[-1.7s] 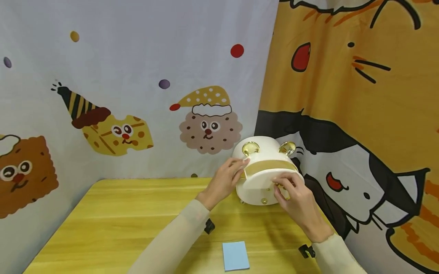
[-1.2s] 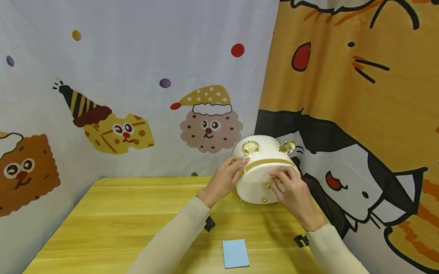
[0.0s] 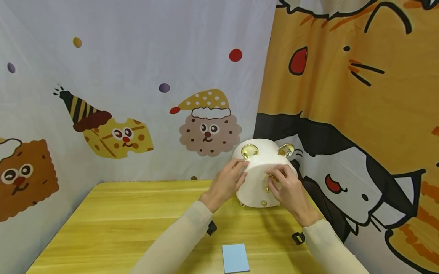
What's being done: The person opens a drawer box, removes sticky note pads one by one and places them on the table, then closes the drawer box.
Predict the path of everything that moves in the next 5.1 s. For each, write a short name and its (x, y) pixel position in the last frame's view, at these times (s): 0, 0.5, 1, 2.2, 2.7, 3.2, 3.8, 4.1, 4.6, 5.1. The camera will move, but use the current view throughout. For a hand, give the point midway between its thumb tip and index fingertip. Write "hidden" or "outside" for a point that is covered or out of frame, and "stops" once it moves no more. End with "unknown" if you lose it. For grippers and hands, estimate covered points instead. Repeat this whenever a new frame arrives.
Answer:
white rectangular drawer with gold knob: (263, 189) (263, 189) (263, 189) (263, 189) (264, 190) (266, 193) (269, 194) (270, 195) (271, 197) (272, 202)
right hand: (271, 178) (267, 188) (266, 192) (267, 191) (268, 193) (270, 197) (272, 202) (272, 204) (274, 208) (276, 212)

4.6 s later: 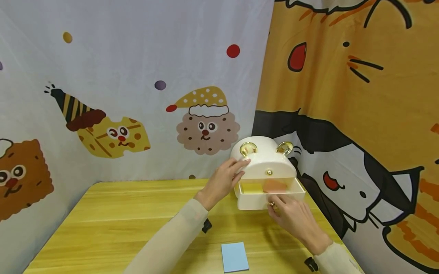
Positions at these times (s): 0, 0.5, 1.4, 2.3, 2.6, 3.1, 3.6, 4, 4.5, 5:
white rectangular drawer with gold knob: (270, 196) (272, 201) (274, 206) (275, 208) stops
right hand: (273, 206) (275, 211) (278, 220) (279, 223) (279, 224) (285, 217) (283, 203) (277, 193) (265, 192) (257, 195)

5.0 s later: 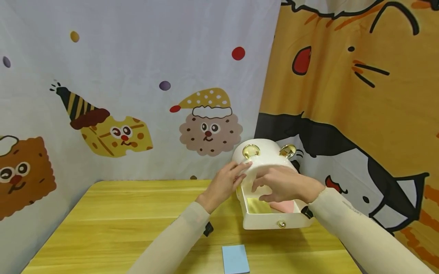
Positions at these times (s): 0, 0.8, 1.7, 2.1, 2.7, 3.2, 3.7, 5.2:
yellow sticky note pad: (259, 205) (259, 205) (256, 205) (256, 205) (256, 205) (257, 203) (257, 202) (260, 194)
right hand: (259, 197) (255, 208) (258, 212) (259, 210) (258, 208) (256, 211) (256, 210) (257, 198)

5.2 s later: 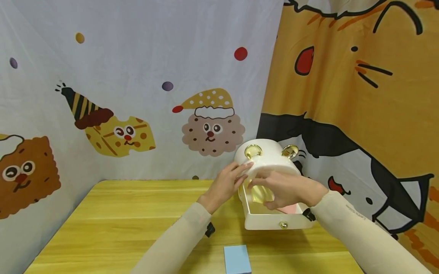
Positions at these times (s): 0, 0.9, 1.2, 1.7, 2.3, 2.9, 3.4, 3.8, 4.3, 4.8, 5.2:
yellow sticky note pad: (262, 194) (264, 191) (263, 191) (258, 199) (255, 213) (252, 228) (246, 237) (241, 253) (244, 266) (257, 262) (263, 260)
right hand: (259, 199) (260, 194) (258, 195) (256, 206) (250, 220) (248, 232) (243, 244) (237, 259) (238, 271) (252, 268) (258, 265)

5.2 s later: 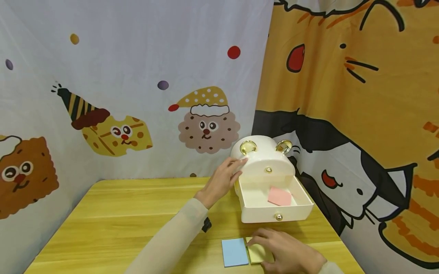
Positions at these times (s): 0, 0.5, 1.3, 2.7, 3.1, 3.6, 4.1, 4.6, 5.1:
right hand: (254, 257) (253, 258) (249, 252) (247, 237) (249, 233) (252, 228) (253, 221) (256, 211) (260, 199)

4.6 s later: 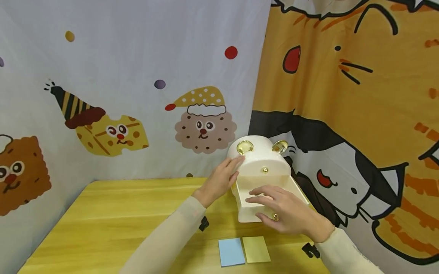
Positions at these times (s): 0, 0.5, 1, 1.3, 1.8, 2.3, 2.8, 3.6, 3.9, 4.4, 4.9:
pink sticky note pad: (274, 195) (274, 195) (274, 195) (274, 195) (274, 195) (274, 195) (274, 195) (271, 196) (269, 197) (266, 196) (263, 196)
right hand: (253, 210) (257, 198) (258, 191) (261, 192) (263, 193) (265, 198) (270, 199) (267, 199) (269, 198) (266, 198) (262, 201)

